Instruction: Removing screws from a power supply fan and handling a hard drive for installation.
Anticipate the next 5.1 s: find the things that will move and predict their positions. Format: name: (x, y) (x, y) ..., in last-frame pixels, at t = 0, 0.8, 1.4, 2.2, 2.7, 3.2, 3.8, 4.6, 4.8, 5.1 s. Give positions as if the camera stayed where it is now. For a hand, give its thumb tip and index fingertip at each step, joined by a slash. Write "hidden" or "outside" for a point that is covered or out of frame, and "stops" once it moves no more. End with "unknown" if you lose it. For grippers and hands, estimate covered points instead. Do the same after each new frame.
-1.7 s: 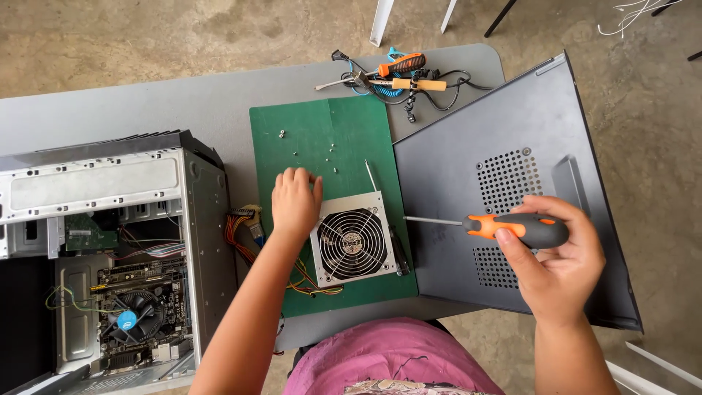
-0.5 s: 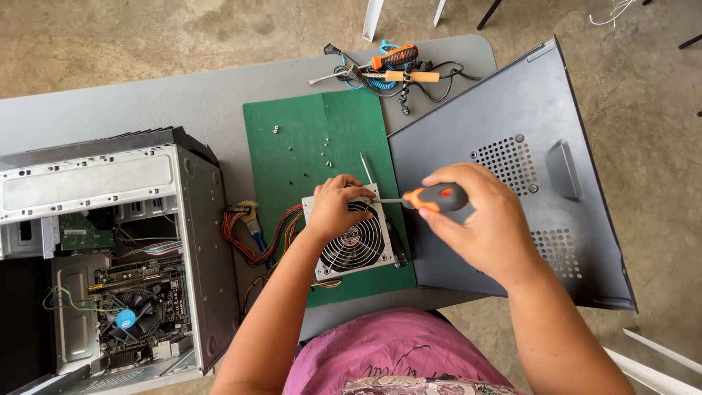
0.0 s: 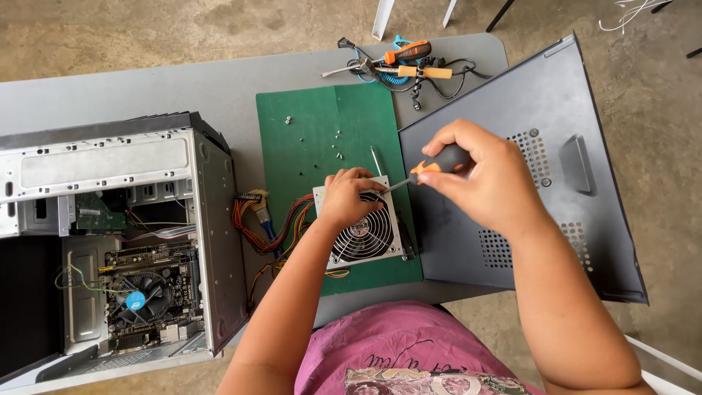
long orange and grey screwdriver: (430, 169) (424, 169) (427, 165) (433, 164) (441, 157) (440, 160) (431, 167) (486, 155) (494, 166) (507, 183)
left hand: (382, 208)/(384, 191) (382, 207)/(384, 192) (381, 207)/(383, 191) (380, 207)/(382, 190) (395, 187)/(399, 181) (402, 192)/(399, 183) (400, 193)/(401, 182) (378, 186)/(379, 185) (378, 193)/(379, 194) (382, 200)/(365, 199)
right hand: (427, 178)/(432, 156) (438, 175)/(434, 173) (426, 174)/(434, 135) (430, 166)/(445, 123) (435, 136)/(470, 101) (442, 159)/(456, 127) (429, 166)/(437, 125) (486, 152)/(518, 119) (498, 167)/(531, 131) (508, 187)/(539, 154)

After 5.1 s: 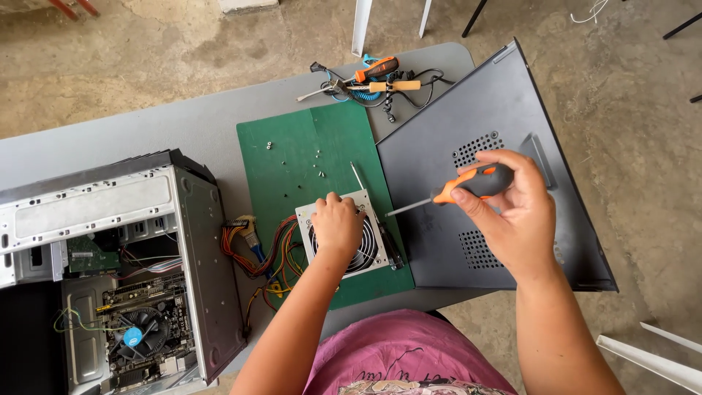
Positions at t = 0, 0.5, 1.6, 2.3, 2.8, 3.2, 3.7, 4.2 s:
long orange and grey screwdriver: (454, 190) (460, 198) (382, 215) (376, 204) (376, 210) (376, 212) (380, 204) (423, 214)
power supply unit with cables: (343, 235) (343, 235) (345, 237) (341, 238) (341, 236) (340, 239) (340, 259) (340, 259)
left hand: (364, 213)/(348, 214) (358, 216)/(352, 215) (364, 214)/(345, 194) (364, 234)/(349, 212) (355, 219)/(350, 216) (356, 219)/(349, 219) (360, 237)/(349, 236) (358, 238)/(350, 240)
right hand: (457, 193)/(481, 160) (460, 198)/(481, 168) (390, 246)/(385, 226) (367, 244)/(371, 223) (392, 236)/(389, 217) (397, 224)/(399, 219) (396, 219)/(404, 194) (469, 200)/(476, 200)

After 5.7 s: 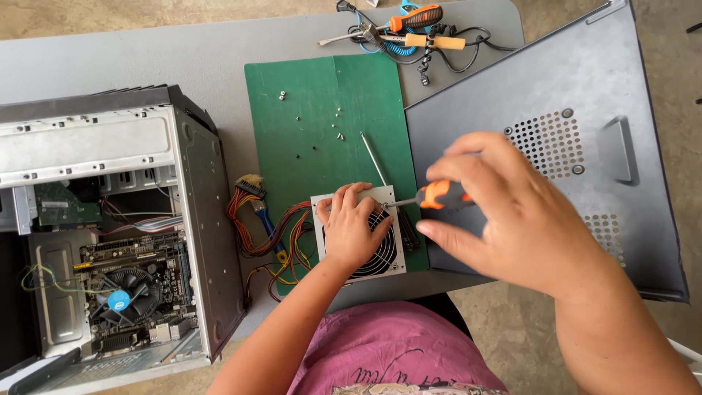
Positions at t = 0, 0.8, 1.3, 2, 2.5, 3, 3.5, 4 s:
long orange and grey screwdriver: (432, 196) (458, 188) (528, 173) (529, 176) (451, 194) (425, 200) (427, 196) (385, 227)
left hand: (390, 219)/(375, 217) (391, 222)/(377, 216) (395, 215)/(371, 182) (339, 132)/(337, 134) (337, 222)/(328, 192) (338, 227)/(325, 188) (338, 227)/(325, 188) (375, 234)/(374, 204)
right hand: (427, 228)/(437, 174) (448, 187)/(457, 149) (537, 152)/(595, 125) (549, 162)/(585, 154) (473, 173)/(492, 163) (446, 177)/(462, 164) (449, 174)/(464, 165) (399, 216)/(385, 210)

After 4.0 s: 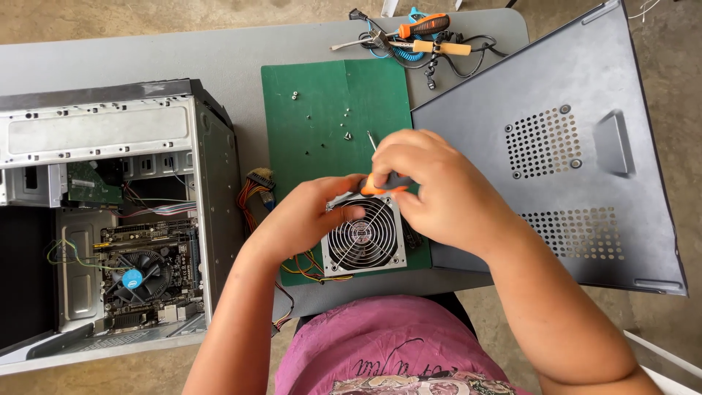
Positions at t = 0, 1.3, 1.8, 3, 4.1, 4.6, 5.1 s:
long orange and grey screwdriver: (373, 187) hidden (325, 186) (357, 173) (410, 204) (412, 195) (412, 195)
left hand: (372, 214)/(373, 187) (320, 210)/(307, 220) (325, 195)/(314, 201) (347, 198)/(338, 183) (336, 219)/(334, 226) (339, 221)/(338, 230) (336, 218)/(333, 232)
right hand: (393, 193)/(378, 183) (367, 214)/(346, 237) (332, 206)/(317, 159) (361, 177)/(362, 135) (415, 203)/(412, 199) (325, 202)/(331, 218) (330, 197)/(335, 202)

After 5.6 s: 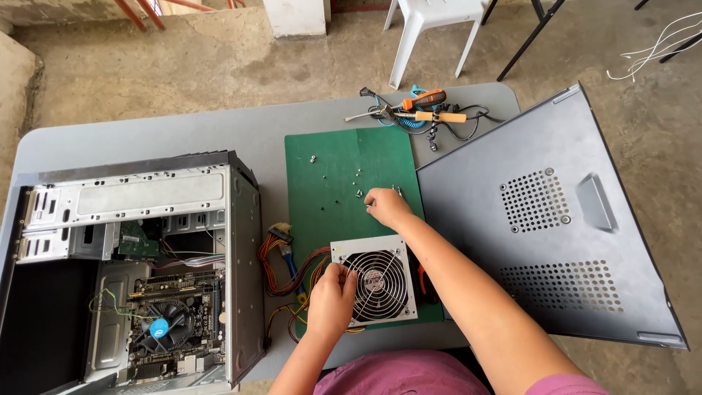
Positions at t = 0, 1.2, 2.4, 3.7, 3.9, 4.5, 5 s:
round wire fan grille: (373, 282) (372, 280) (389, 150) stops
left hand: (353, 273)/(349, 281) (346, 269)/(346, 259) (380, 270)/(380, 268) (365, 288)/(356, 270) (377, 298)/(357, 274) (354, 296)/(363, 283) (346, 296)/(362, 284)
right hand: (369, 208)/(367, 204) (411, 293)/(421, 267) (410, 154)/(419, 141) (393, 290)/(393, 264) (394, 305)/(398, 277) (389, 302)/(402, 291) (388, 301)/(401, 289)

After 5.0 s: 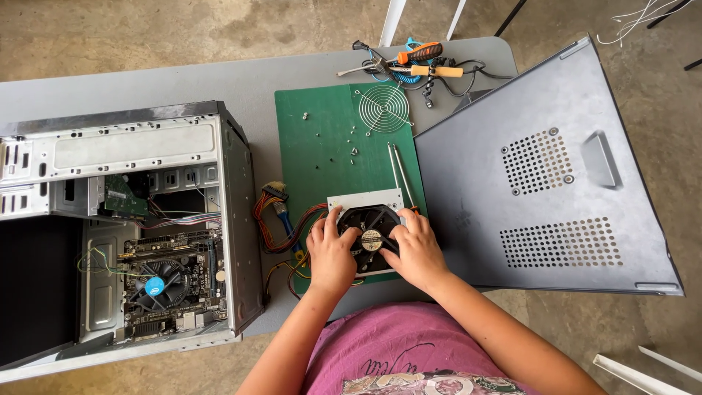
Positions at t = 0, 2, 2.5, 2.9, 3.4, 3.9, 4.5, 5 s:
left hand: (341, 247)/(357, 235) (375, 256)/(359, 230) (359, 216)/(359, 194) (362, 201)/(366, 176) (360, 208)/(356, 180) (381, 247)/(361, 217) (380, 236)/(361, 219) (356, 228)/(340, 202)
right hand: (383, 251)/(395, 240) (570, 297)/(596, 331) (377, 245)/(372, 213) (387, 211)/(372, 190) (372, 209)/(363, 180) (374, 209)/(360, 181) (367, 199)/(358, 182) (373, 197)/(364, 176)

